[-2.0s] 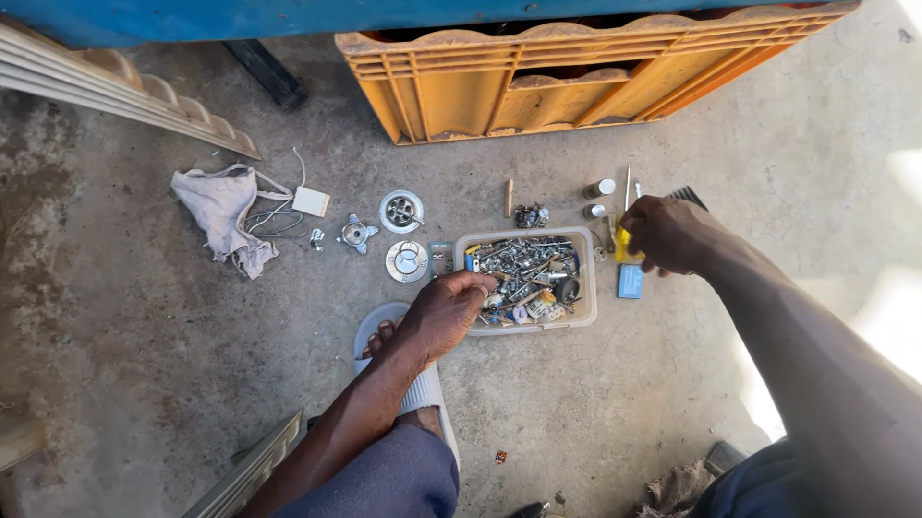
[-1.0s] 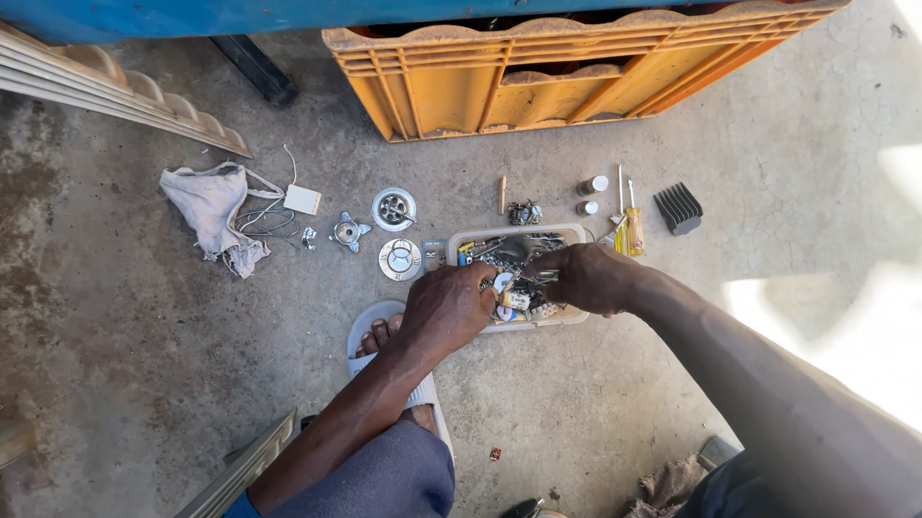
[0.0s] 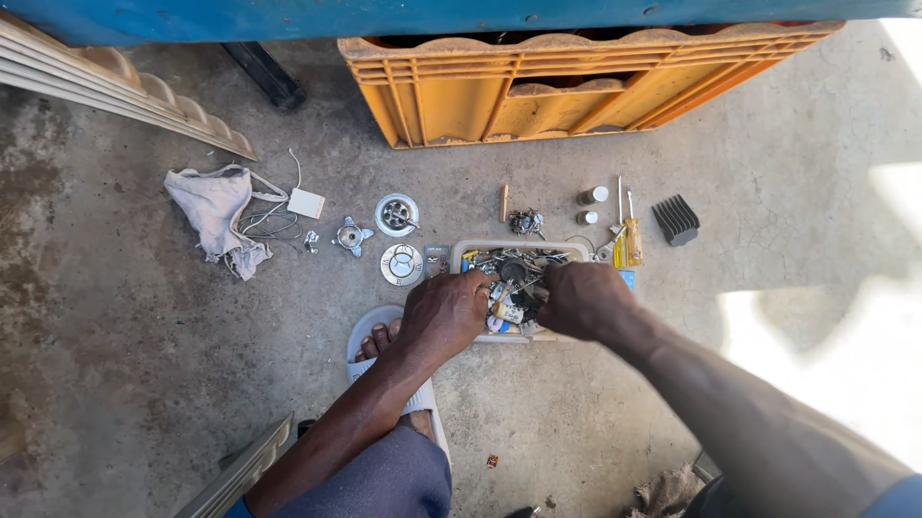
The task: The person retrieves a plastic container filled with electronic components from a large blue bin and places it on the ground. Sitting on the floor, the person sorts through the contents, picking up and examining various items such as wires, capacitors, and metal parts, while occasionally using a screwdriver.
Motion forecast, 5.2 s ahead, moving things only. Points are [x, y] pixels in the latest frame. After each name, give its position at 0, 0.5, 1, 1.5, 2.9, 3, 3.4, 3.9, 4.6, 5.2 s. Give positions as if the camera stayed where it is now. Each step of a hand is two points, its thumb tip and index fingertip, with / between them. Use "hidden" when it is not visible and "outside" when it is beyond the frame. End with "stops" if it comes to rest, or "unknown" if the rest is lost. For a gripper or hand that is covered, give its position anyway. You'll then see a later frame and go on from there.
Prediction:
silver metal cylinder: hidden [511, 298] [502, 297] [552, 264] [604, 216] stops
white and orange cylindrical part: [509, 312] [509, 312] [509, 312] [509, 312] [509, 312] [509, 312] [509, 312] [509, 312] [493, 291] [482, 276]
left hand: [486, 291]/[491, 287] [512, 311]/[513, 287] [528, 301]/[530, 273] [508, 300]/[511, 262] [494, 291]/[506, 276] [505, 307]/[508, 291] [501, 298]/[493, 303] [491, 306]/[488, 308] [491, 295]/[482, 294] [480, 290]/[476, 284]
right hand: [533, 311]/[559, 295] [518, 320]/[514, 290] [494, 279]/[502, 306] [565, 277]/[558, 251] [585, 302]/[574, 298] [584, 313]/[574, 308] [565, 292]/[540, 281] [528, 319]/[559, 334] [552, 281]/[548, 275] [508, 303]/[527, 300]

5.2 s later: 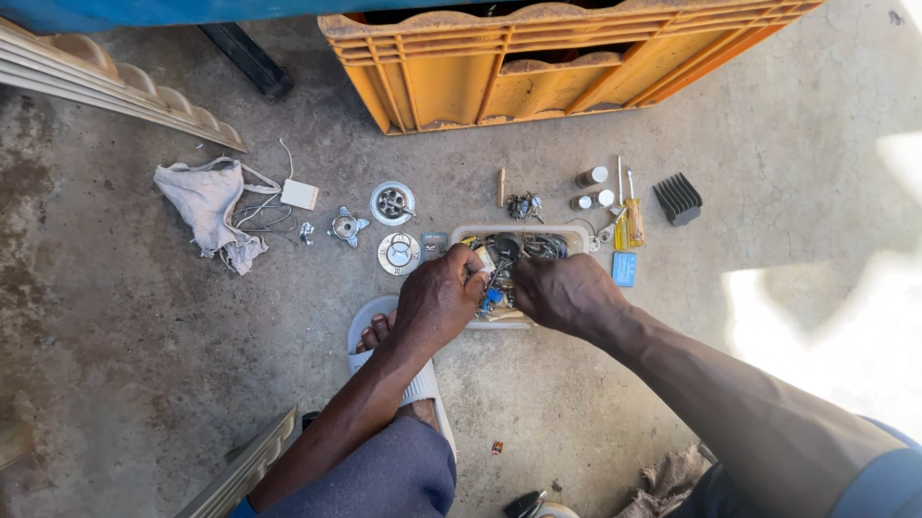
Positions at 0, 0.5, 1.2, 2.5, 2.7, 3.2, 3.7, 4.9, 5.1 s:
small brass lock piece: hidden [540, 259] [494, 240] [432, 262] stops
round yellow cap: hidden hidden [568, 272] [469, 239] [464, 289] stops
left hand: [482, 276]/[478, 270] [490, 282]/[495, 267] [489, 256]/[497, 254] [452, 257]/[451, 260] [457, 266]/[446, 262] stops
right hand: [511, 287]/[530, 285] [554, 259]/[560, 266] [560, 279]/[539, 278] [541, 253]/[517, 231] [535, 286]/[523, 276] [492, 271]/[515, 256] [515, 298]/[510, 286] [541, 316]/[510, 307] [524, 290]/[501, 279]

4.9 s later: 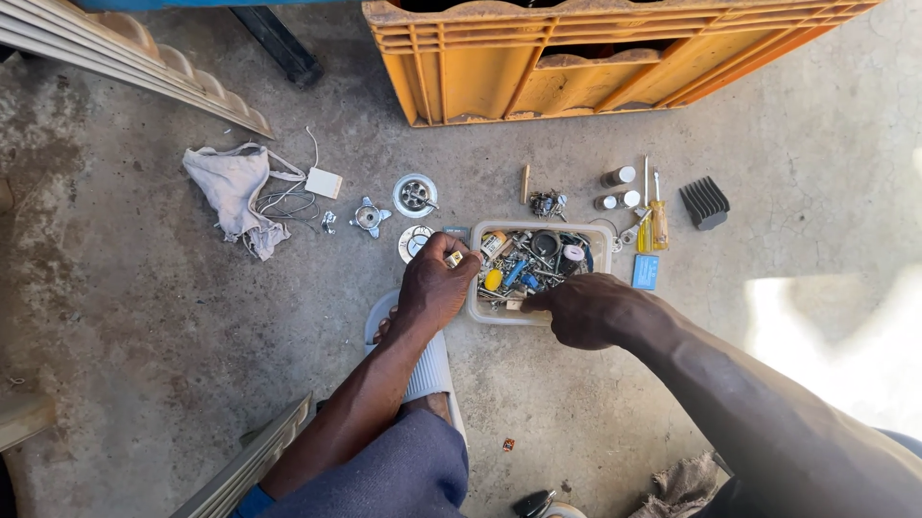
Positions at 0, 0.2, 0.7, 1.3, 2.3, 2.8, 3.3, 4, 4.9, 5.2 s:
right hand: [559, 315]/[526, 305] [543, 288]/[520, 276] [535, 306]/[529, 305] [523, 275]/[524, 256] [527, 290]/[510, 271] [507, 269]/[490, 249] [506, 263]/[492, 257] [496, 264]/[501, 264] [499, 267]/[494, 259] [498, 266]/[498, 247]

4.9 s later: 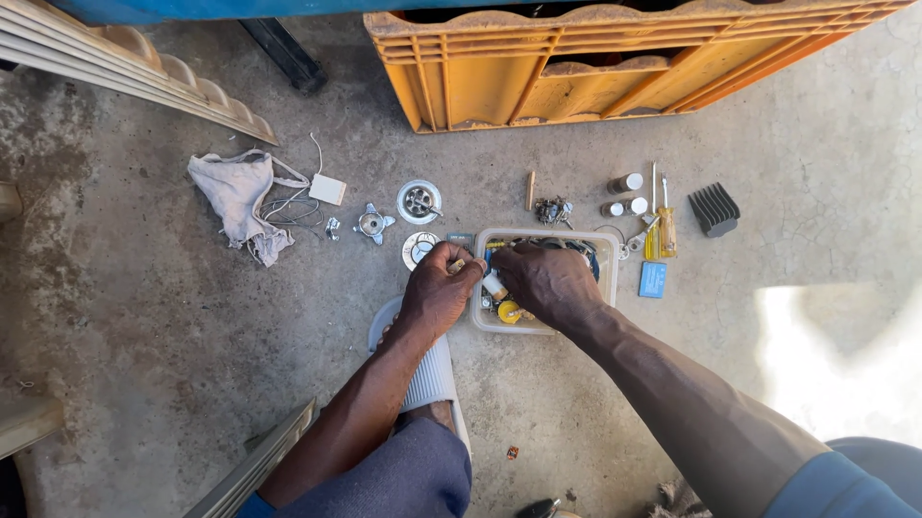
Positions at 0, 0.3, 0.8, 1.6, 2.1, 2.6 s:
small brass lock piece: [455, 266] [456, 266] [455, 266] [457, 267] [497, 276] [499, 282]
left hand: [482, 265]/[475, 268] [479, 264]/[475, 269] [480, 266]/[474, 268] [481, 264]/[473, 267] [514, 281]/[526, 260] [522, 287]/[532, 277]
right hand: [506, 274]/[500, 265] [505, 273]/[505, 254] [508, 275]/[521, 279] [551, 293]/[559, 281] [564, 284]/[571, 265] [551, 292]/[544, 266]

